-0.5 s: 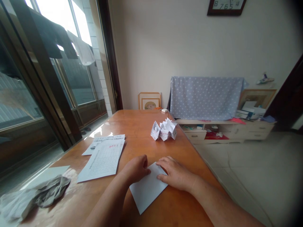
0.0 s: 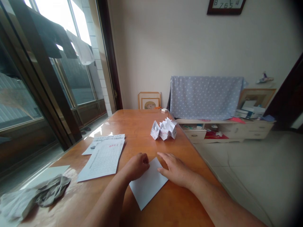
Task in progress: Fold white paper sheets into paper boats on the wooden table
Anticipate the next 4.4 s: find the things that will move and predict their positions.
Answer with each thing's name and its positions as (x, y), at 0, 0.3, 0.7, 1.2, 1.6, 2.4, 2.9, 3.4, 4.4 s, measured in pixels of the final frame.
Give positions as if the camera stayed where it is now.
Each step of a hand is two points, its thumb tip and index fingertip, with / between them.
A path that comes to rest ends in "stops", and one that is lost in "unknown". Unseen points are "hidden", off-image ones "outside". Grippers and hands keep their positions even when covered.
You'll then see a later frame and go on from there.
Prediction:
blank white paper sheet: (149, 183) (150, 175) (148, 167) (149, 167) (153, 171) (153, 161) (153, 159) (152, 158) (157, 170)
left hand: (147, 165)/(147, 166) (149, 159)/(147, 160) (147, 153)/(143, 155) (147, 154)/(145, 150) (150, 154)/(148, 149) (146, 152)/(143, 151) (147, 156)/(146, 152) (146, 155)/(145, 151) (150, 165)/(153, 166)
right hand: (159, 169)/(157, 154) (161, 161)/(163, 147) (162, 158)/(164, 147) (165, 154)/(165, 146) (167, 154)/(167, 144) (163, 156)/(160, 155) (164, 154)/(163, 155) (166, 158)/(163, 145) unknown

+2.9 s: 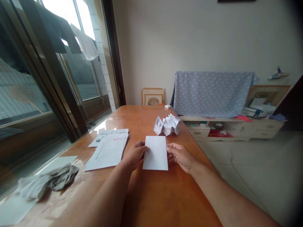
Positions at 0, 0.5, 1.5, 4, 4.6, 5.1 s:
blank white paper sheet: (156, 153) (155, 152) (160, 163) hidden (162, 161) (162, 162)
left hand: (150, 149)/(149, 146) (149, 149)/(148, 145) (153, 158)/(156, 160) unknown
right hand: (167, 148)/(166, 150) (168, 152)/(166, 140) unknown

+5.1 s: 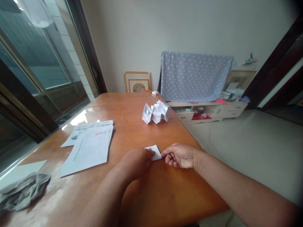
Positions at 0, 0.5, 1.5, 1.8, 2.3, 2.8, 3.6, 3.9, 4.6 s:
blank white paper sheet: (153, 153) (153, 153) (148, 149) (148, 149) (148, 150) (148, 150) (148, 150) (148, 150) (153, 154)

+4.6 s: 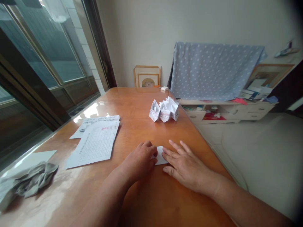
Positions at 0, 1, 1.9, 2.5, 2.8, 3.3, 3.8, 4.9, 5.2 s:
blank white paper sheet: (159, 156) (158, 157) (153, 158) (156, 158) (156, 159) (158, 158) (160, 157) (160, 161) (161, 161)
left hand: (154, 159)/(157, 158) (153, 162)/(156, 158) (143, 158)/(155, 159) (144, 161)/(155, 159) (144, 160)/(155, 159) (156, 169)/(155, 158) (155, 168)/(156, 158) (160, 147)/(158, 154) (160, 147)/(158, 155)
right hand: (165, 169)/(160, 153) (159, 198)/(160, 163) (150, 184)/(156, 163) (129, 200)/(138, 167) (123, 211)/(133, 172) (164, 140)/(162, 146) (161, 148)/(158, 151) (162, 143)/(163, 147) (164, 142)/(165, 147)

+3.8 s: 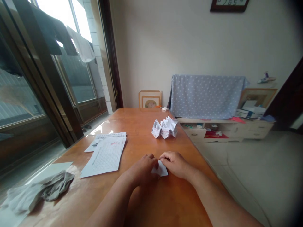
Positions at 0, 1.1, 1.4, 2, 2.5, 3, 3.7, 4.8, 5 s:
blank white paper sheet: (161, 168) (162, 170) (162, 170) (166, 164) (166, 165) (164, 167) (164, 171) (156, 174) (156, 172)
left hand: (157, 178)/(158, 170) (162, 157)/(160, 164) (162, 158)/(160, 165) (157, 159)/(158, 165) (159, 161)/(158, 166) (160, 161)/(158, 165) (160, 163)/(160, 164) (159, 157)/(158, 159) (158, 154)/(156, 158)
right hand: (163, 160)/(160, 163) (162, 154)/(164, 158) (164, 153)/(165, 158) (168, 148)/(169, 154) (167, 149)/(169, 155) (166, 150)/(168, 156) (165, 150)/(168, 157) (160, 157)/(161, 162) (161, 156)/(162, 162)

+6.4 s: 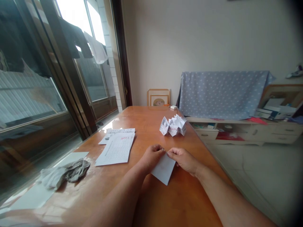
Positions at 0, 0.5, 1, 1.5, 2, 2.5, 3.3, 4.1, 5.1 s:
blank white paper sheet: (164, 168) (165, 165) (168, 157) (167, 161) (170, 165) (164, 167) (165, 169) (165, 169) (159, 172)
left hand: (166, 153)/(166, 154) (165, 152)/(164, 151) (161, 145)/(160, 148) (164, 145)/(164, 146) (167, 144)/(165, 153) (154, 157)/(155, 156) (163, 161)/(160, 160) (161, 163)/(161, 159) (155, 160)/(162, 158)
right hand: (168, 152)/(169, 158) (169, 149)/(169, 154) (175, 143)/(171, 150) (172, 149)/(171, 151) (172, 151)/(171, 154) (172, 154)/(170, 156) (172, 156)/(174, 149) (173, 159)/(172, 155) (170, 168)/(169, 170)

